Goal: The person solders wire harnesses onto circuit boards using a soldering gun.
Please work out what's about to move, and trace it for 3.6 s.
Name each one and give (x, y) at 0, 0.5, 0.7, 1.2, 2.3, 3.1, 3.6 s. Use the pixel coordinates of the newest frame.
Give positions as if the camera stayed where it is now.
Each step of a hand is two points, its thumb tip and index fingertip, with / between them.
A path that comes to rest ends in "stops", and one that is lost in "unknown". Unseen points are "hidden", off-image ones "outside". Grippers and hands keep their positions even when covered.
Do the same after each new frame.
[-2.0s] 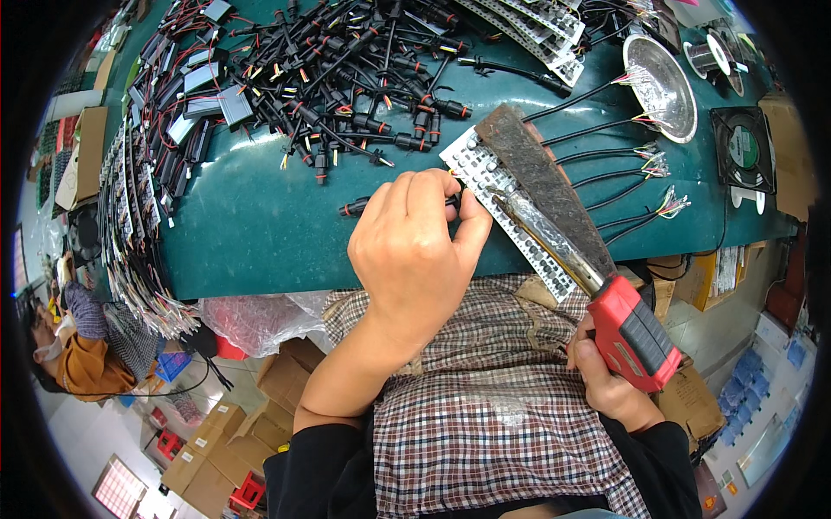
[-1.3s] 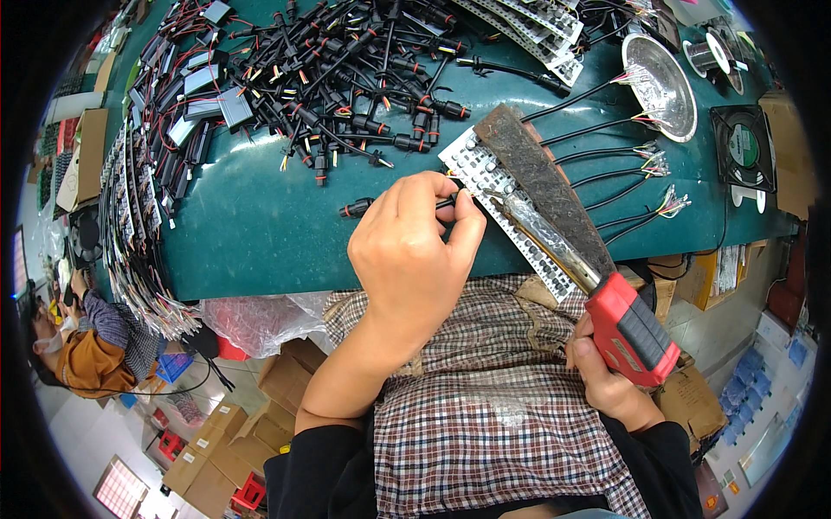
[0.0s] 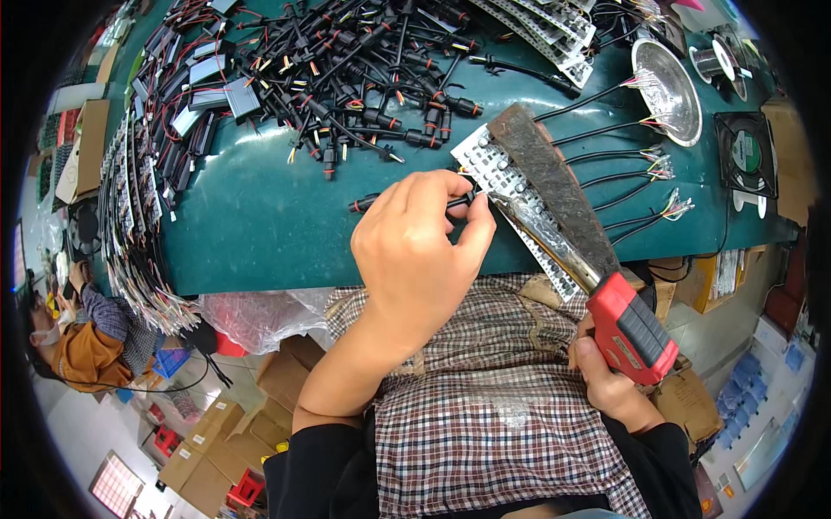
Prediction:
red soldering gun: (613, 302) (619, 306) (617, 305) (634, 305) (640, 304) (616, 308) (613, 309)
left hand: (473, 198)/(462, 191) (473, 198)/(463, 193) (473, 196)/(464, 192) (468, 205)/(460, 188) (456, 202)/(467, 186) (458, 206)/(467, 197) (458, 209)/(463, 201)
right hand: (568, 347)/(571, 315) (572, 350)/(573, 318) (571, 350)/(573, 318) (587, 342)/(586, 334) (594, 342)/(592, 326) (570, 352)/(574, 324) (567, 352)/(571, 322)

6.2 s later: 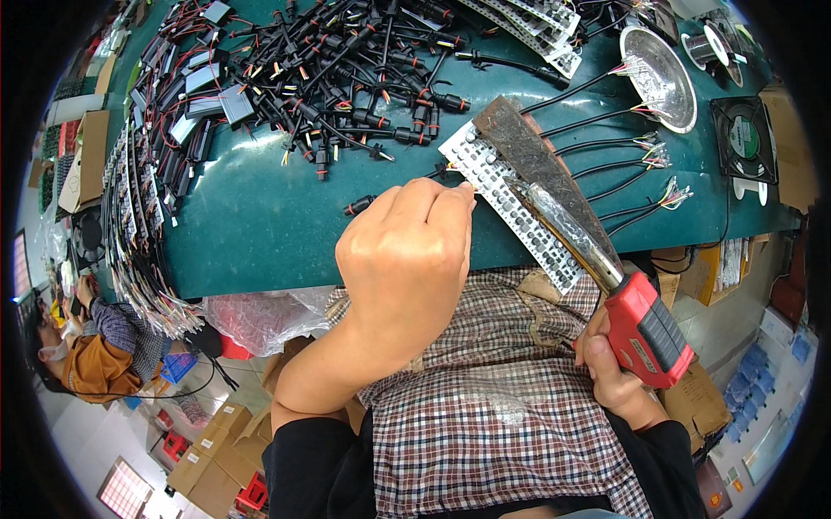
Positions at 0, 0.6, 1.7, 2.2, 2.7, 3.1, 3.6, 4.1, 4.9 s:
red soldering gun: (630, 302) (634, 299) (606, 290) (610, 293) (622, 294) (629, 293) (636, 293) (646, 297) (664, 271)
black connector cable: hidden hidden hidden hidden hidden hidden hidden (176, 60) (494, 305)
right hand: (586, 340)/(583, 321) (587, 335)/(587, 335) (566, 335)/(570, 301) (568, 339)/(571, 303) (573, 342)/(574, 311) (582, 338)/(584, 308) (591, 332)/(595, 308) (601, 333)/(604, 309) (565, 316)/(597, 284)

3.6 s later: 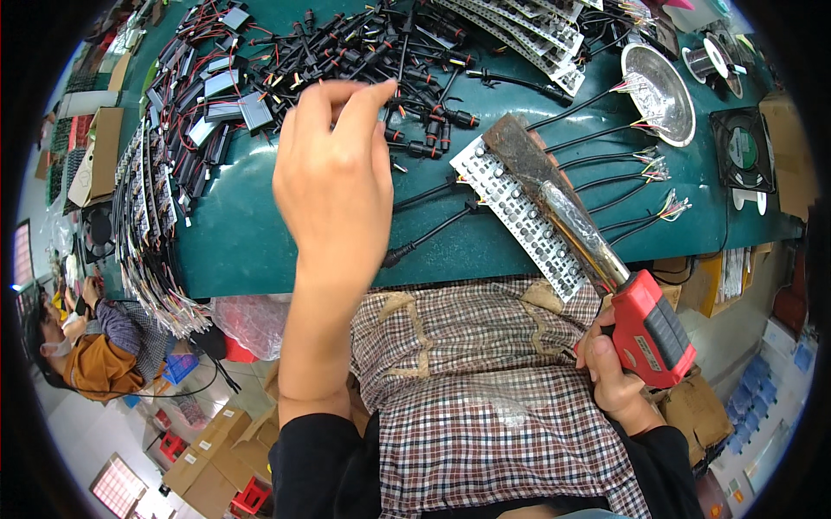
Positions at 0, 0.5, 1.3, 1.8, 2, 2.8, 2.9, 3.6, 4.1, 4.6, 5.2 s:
red soldering gun: (635, 300) (645, 304) (661, 277) (666, 273) (668, 283) (666, 261) (664, 264) (657, 302) (620, 309) (617, 301) (624, 307)
black connector cable: hidden (207, 64) (499, 310) (553, 325) (556, 330) (546, 314) (549, 316) (479, 240) (482, 235) (491, 221) (497, 220)
left hand: (376, 125)/(386, 92) (160, 69)/(181, 26) (537, 309)/(535, 284) (542, 334)/(549, 308) (536, 337)/(547, 320) (535, 316)/(539, 299) (528, 325)/(539, 307) (487, 242)/(478, 234) (486, 229)/(479, 222) stops
right hand: (592, 337)/(596, 314) (601, 338)/(605, 315) (566, 321)/(597, 290) (564, 323)/(606, 270) (565, 329)/(597, 301) (560, 314)/(607, 265) (559, 316)/(603, 267) (595, 359)/(614, 312) (576, 356)/(580, 325) (583, 341)/(589, 338) (586, 348)/(591, 343)

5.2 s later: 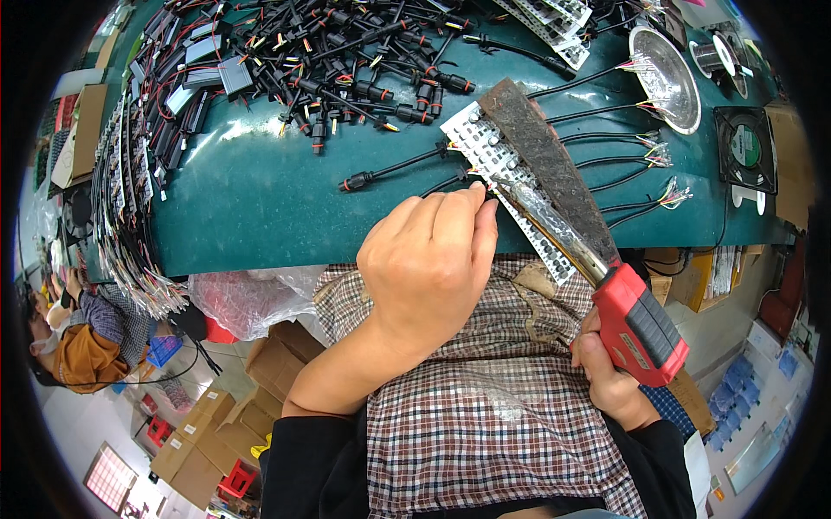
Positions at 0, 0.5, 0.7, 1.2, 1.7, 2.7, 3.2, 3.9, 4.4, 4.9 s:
red soldering gun: (619, 296) (630, 298) (629, 300) (634, 303) (630, 306) (612, 303) (623, 305) (627, 310) (617, 310) (612, 311)
black connector cable: (490, 195) (489, 195) (490, 195) (467, 209) (456, 217) (478, 198) (471, 200) hidden hidden hidden
right hand: (578, 337)/(583, 332) (583, 338)/(593, 332) (584, 339)/(598, 329) (588, 343)/(595, 330) (587, 347)/(593, 319) (567, 347)/(570, 315) (575, 347)/(577, 325) (585, 349)/(591, 320) (577, 343)/(583, 341) (566, 351)/(569, 321)

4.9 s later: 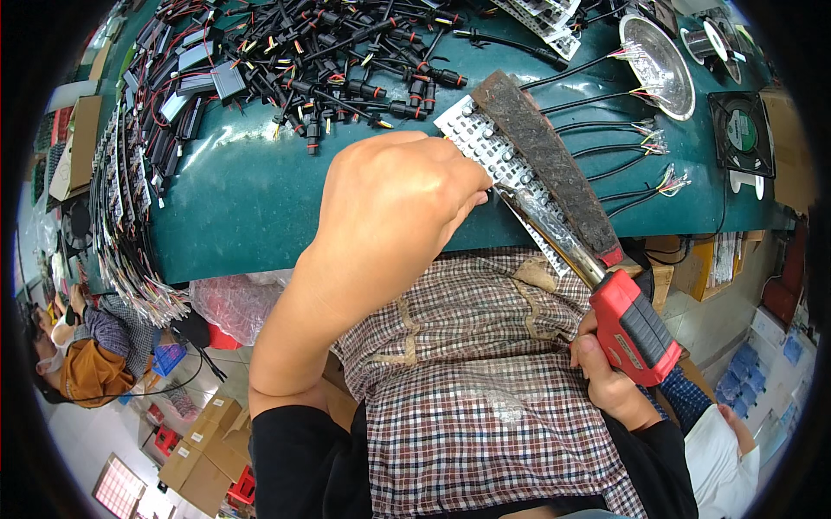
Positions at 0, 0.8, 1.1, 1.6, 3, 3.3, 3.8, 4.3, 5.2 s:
red soldering gun: (615, 301) (631, 304) (631, 304) (628, 308) (616, 305) (622, 309) (627, 309) (637, 306) (670, 277)
left hand: (472, 195)/(472, 183) (472, 189)/(473, 177) (472, 191)/(470, 176) (471, 200)/(470, 186) (472, 202)/(473, 195) (473, 202)/(474, 194) (469, 204)/(475, 193) (388, 141)/(394, 128) (523, 260)/(522, 235)
right hand: (570, 344)/(572, 314) (588, 341)/(593, 330) (587, 342)/(591, 325) (588, 347)/(589, 320) (581, 339)/(584, 338) (582, 342)/(586, 342) (586, 343)/(593, 342) (591, 341)/(602, 333) (576, 318)/(614, 279)

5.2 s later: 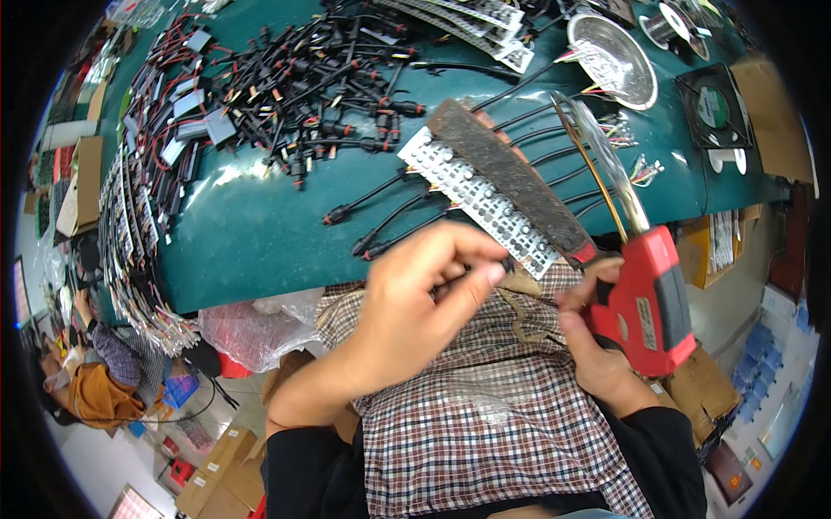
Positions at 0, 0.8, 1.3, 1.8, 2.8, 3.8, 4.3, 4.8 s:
red soldering gun: (647, 266) (611, 248) (642, 253) (633, 232) (614, 310) (616, 304) (601, 300) (615, 306)
black connector cable: (448, 284) (475, 287) (490, 288) (523, 296) (464, 225) stops
left hand: (489, 266)/(486, 244) (502, 320)/(516, 300) (502, 289)/(505, 274) (508, 311)/(512, 291) (460, 234)/(454, 230) stops
right hand: (556, 318)/(589, 276) (532, 307)/(548, 276) (530, 308)/(566, 264) (536, 296)/(553, 263) (570, 356)/(574, 337) (579, 347)/(586, 332) (567, 347)/(568, 320) (580, 348)/(583, 335)

